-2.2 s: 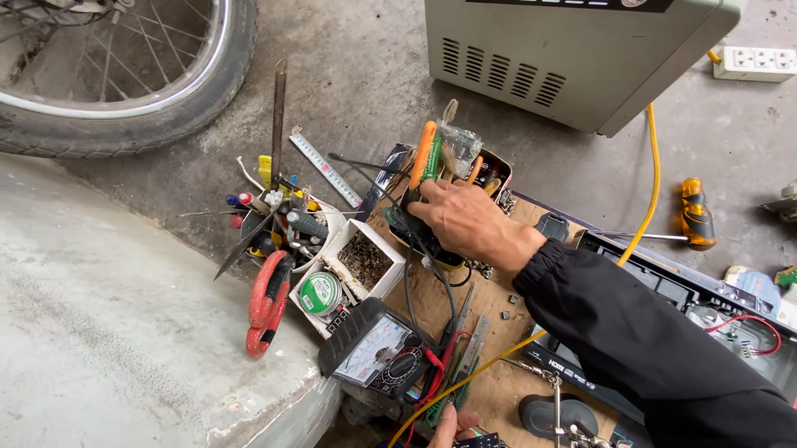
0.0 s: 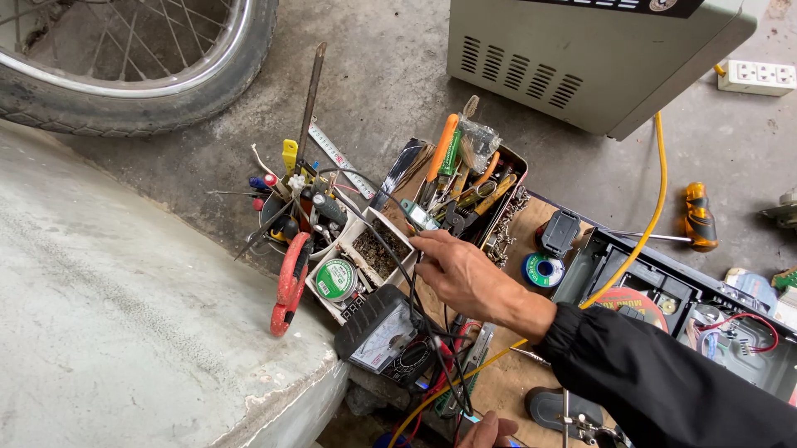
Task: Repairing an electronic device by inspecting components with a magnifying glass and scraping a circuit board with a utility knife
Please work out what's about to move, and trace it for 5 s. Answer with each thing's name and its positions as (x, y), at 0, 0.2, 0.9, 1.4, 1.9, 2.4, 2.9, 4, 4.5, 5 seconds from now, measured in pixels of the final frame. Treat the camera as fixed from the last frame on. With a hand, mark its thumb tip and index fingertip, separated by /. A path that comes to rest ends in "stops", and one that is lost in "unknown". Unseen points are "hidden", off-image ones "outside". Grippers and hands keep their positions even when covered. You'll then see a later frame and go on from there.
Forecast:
blue circuit board: hidden hidden hidden (489, 439) (489, 442) (496, 440) (504, 439) (509, 445) (514, 447) outside
black cable: (417, 305) (434, 290) (450, 295) stops
small teal circuit module: (420, 217) (420, 217) (414, 213) (450, 196) (464, 210) (477, 223) hidden (441, 236) (434, 226) (426, 224)
green-handled screwdriver: (450, 154) (450, 154) (450, 154) (450, 154) (450, 154) (450, 154) (450, 154) (446, 176) stops
right hand: (422, 268)/(408, 247) (426, 256)/(394, 229) (421, 219)/(427, 218) (453, 212)/(460, 205) (468, 224)/(464, 202) (475, 238)/(472, 216) (479, 247)/(450, 223) (490, 211)/(466, 194) (488, 221)/(452, 225) (481, 218)/(475, 216)

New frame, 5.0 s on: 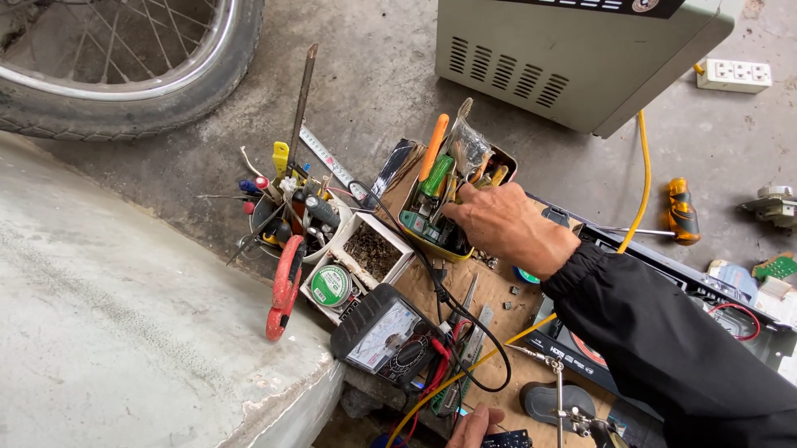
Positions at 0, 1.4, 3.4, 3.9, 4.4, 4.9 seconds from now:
blue circuit board: (506, 441) (503, 430) hidden hidden (503, 430) (475, 417)
right hand: (466, 214)/(459, 211) (511, 221)/(477, 214) (492, 162)/(502, 160) (501, 175)/(502, 175) (487, 188)/(491, 196) (625, 123)/(629, 121)

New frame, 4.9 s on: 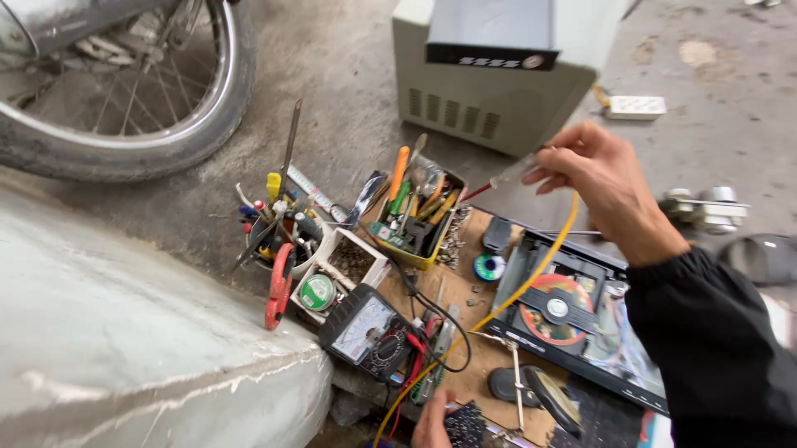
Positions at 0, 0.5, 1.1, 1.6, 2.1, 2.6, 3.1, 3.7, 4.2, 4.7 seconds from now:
blue circuit board: (464, 426) outside outside outside outside outside outside (457, 415) (454, 415) (459, 432)
green utility knife: (435, 355) (435, 355) (435, 355) (435, 355) (435, 355) (435, 355) (435, 355) (435, 355) (443, 359) (440, 380)
clear-handled screwdriver with red shaft: (508, 174) (637, 406) outside outside (615, 318) (443, 188) (453, 212) stops
left hand: (437, 398)/(456, 396) outside outside outside (465, 445)/outside (468, 427)/(482, 437) (459, 418)/(475, 445) (436, 385)/(416, 373) (437, 382)/(417, 372) (443, 392)/(419, 369)
right hand: (545, 155)/(549, 154) outside/(751, 420) outside outside (681, 323)/(667, 310) (454, 183)/(456, 169) (557, 217)/(543, 203) outside outside outside

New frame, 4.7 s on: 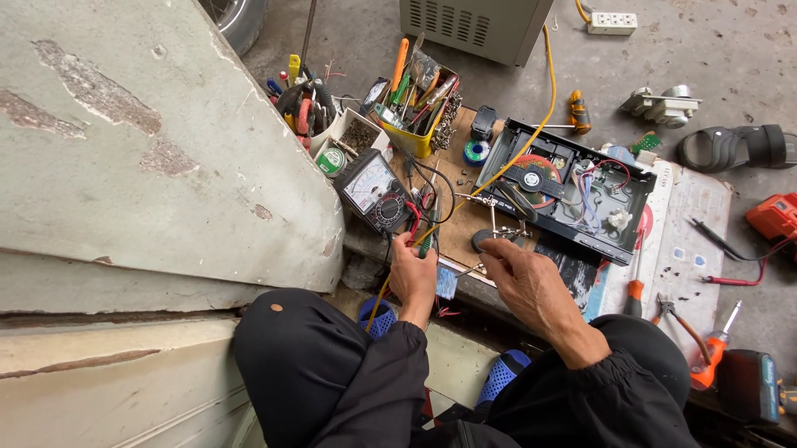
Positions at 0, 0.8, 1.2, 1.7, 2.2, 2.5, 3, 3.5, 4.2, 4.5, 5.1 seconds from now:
blue circuit board: (445, 283) (447, 386) (491, 415) (509, 321) (496, 302) (497, 301) (491, 309) (484, 309) stops
green utility knife: (427, 230) (470, 244) (580, 305) (596, 356) (646, 392) (701, 371) (620, 313) (580, 310) (575, 359) (571, 368) (560, 357)
left hand: (431, 250)/(411, 237) (433, 313)/(432, 295) (502, 339)/(514, 351) (501, 326)/(504, 305) (494, 323)/(486, 281) (492, 320)/(484, 287) (481, 310)/(475, 285) (481, 313)/(469, 284) (489, 318)/(473, 277) (487, 323)/(477, 282) (491, 321)/(477, 284)
right hand: (482, 260)/(478, 246) (489, 271)/(450, 261) (607, 308)/(579, 308) (613, 355)/(599, 344) (683, 392)/(660, 352) (666, 372)/(661, 341) (574, 324)/(587, 308) (521, 337)/(541, 318) (507, 328)/(526, 327) (508, 342)/(524, 318) (503, 332)/(511, 320)

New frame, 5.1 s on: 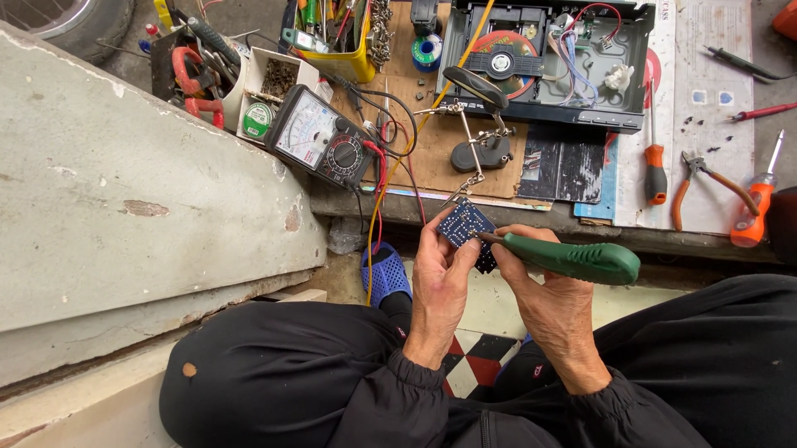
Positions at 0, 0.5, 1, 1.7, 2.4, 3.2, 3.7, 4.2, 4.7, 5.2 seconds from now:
left hand: (478, 242)/(455, 207) (473, 242)/(457, 209) (473, 243)/(459, 210) (473, 242)/(455, 210) (473, 243)/(458, 207) (475, 243)/(451, 204) (479, 245)/(460, 209) (478, 244)/(468, 211) stops

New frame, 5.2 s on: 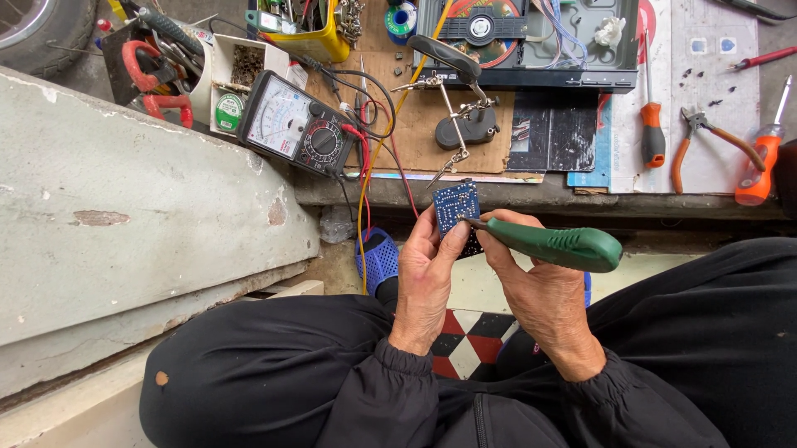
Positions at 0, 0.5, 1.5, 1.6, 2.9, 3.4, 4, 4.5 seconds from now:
green utility knife: (548, 243) (551, 245) (555, 249) (557, 247) (548, 247) (556, 242) (544, 254) (539, 258)

